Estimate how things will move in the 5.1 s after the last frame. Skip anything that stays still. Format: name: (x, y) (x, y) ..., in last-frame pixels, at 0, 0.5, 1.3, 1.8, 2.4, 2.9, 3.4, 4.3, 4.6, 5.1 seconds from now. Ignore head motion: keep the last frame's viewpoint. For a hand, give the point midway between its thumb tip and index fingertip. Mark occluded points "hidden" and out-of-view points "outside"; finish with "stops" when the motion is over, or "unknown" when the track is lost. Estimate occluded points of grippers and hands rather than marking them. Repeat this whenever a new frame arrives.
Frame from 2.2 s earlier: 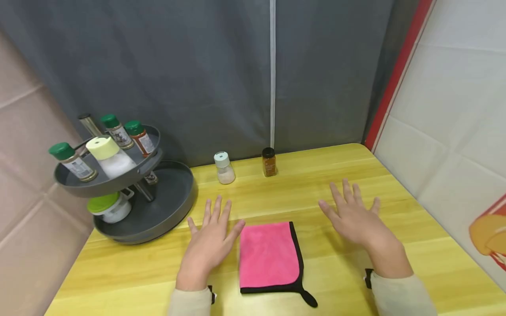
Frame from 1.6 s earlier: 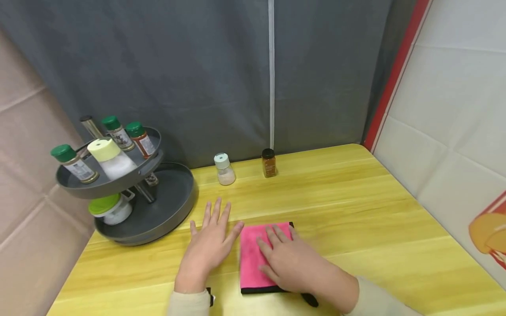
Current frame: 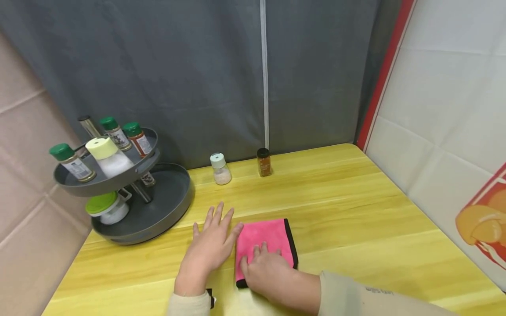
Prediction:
pink cloth with black trim: (266, 252) (262, 246) (259, 225) (302, 187) (306, 196) (320, 192) (328, 189) (325, 192) (326, 189) (311, 179)
left hand: (237, 218) (237, 220) (235, 215) (230, 210) (244, 210) (257, 195) (259, 166) (266, 162) (266, 157) (263, 170)
right hand: (245, 269) (253, 263) (265, 228) (312, 173) (314, 190) (325, 184) (333, 183) (330, 187) (332, 183) (315, 173)

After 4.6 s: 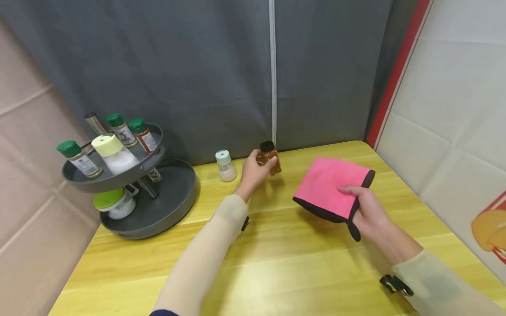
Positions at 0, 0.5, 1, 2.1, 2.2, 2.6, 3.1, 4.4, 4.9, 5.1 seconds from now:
pink cloth with black trim: (333, 190) (317, 179) (269, 171) (263, 181) (263, 183) (264, 196) (265, 182) (268, 187) (269, 195) (269, 194)
brown spice jar with black lid: (270, 158) (265, 172) (262, 192) hidden hidden hidden hidden hidden hidden hidden
left hand: (271, 156) (268, 169) (270, 191) (263, 201) (260, 201) (258, 196) (266, 202) (272, 208) (264, 210) (264, 210)
right hand: (339, 183) (322, 173) (275, 182) (262, 186) (265, 188) (266, 204) (264, 186) (270, 190) (272, 198) (273, 198)

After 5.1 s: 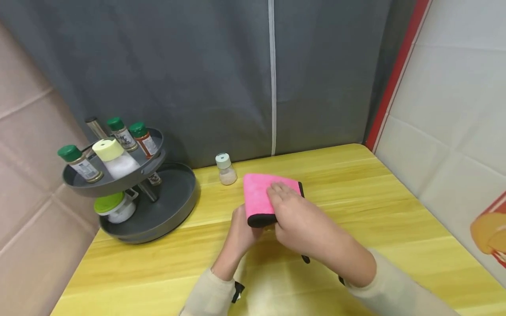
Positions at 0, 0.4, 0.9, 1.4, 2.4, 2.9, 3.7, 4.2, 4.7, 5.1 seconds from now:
pink cloth with black trim: (270, 197) (266, 200) (273, 200) (268, 206) (288, 205) (278, 213) (283, 210) (284, 224) (284, 207) (288, 232)
brown spice jar with black lid: hidden hidden hidden hidden (270, 212) (259, 201) (265, 204) stops
left hand: (265, 213) (258, 220) (269, 222) (261, 222) (270, 206) (262, 196) (265, 198) stops
right hand: (274, 201) (272, 207) (274, 203) (274, 212) (281, 204) (272, 221) (278, 213) (275, 217) (279, 211) (278, 225)

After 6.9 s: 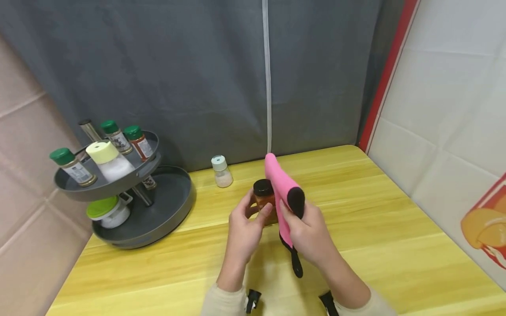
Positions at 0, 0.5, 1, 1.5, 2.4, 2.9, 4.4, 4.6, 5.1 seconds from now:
pink cloth with black trim: (283, 195) (285, 219) (286, 203) (282, 195) (289, 210) (283, 217) (286, 217) (285, 197) (280, 236)
brown spice jar with black lid: (265, 201) (264, 201) (253, 201) (263, 205) (265, 208) (259, 206) (263, 209) (263, 209) (258, 205)
right hand: (278, 206) (276, 214) (282, 198) (277, 212) (281, 205) (273, 221) (279, 214) (280, 205) (273, 235)

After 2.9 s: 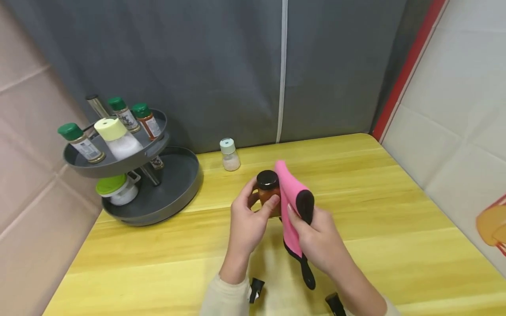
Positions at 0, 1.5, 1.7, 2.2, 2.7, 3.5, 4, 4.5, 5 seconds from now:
pink cloth with black trim: (294, 205) (297, 206) (298, 186) (290, 225) (299, 186) (296, 209) (296, 186) (299, 209) (295, 178)
right hand: (284, 209) (290, 202) (292, 194) (283, 223) (292, 191) (287, 205) (288, 204) (286, 202) (285, 195)

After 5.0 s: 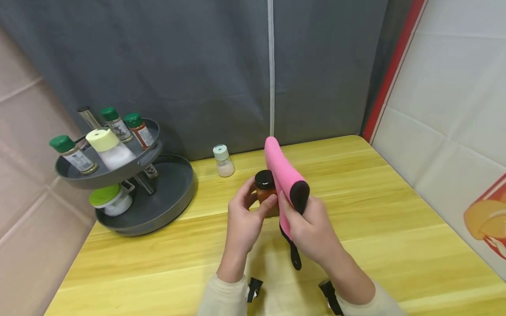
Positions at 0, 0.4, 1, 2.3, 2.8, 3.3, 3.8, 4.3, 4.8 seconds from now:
pink cloth with black trim: (285, 181) (283, 203) (282, 157) (275, 199) (282, 202) (287, 171) (284, 202) (285, 170) (282, 204)
brown spice jar with black lid: (267, 193) (262, 186) (269, 170) (252, 177) (262, 176) (269, 180) (266, 177) stops
left hand: (272, 186) (264, 177) (272, 161) (252, 166) (262, 171) (269, 174) (265, 170) (269, 175) (264, 173)
right hand: (276, 198) (272, 209) (277, 158) (268, 191) (277, 192) (284, 170) (276, 191) (280, 174) (276, 195)

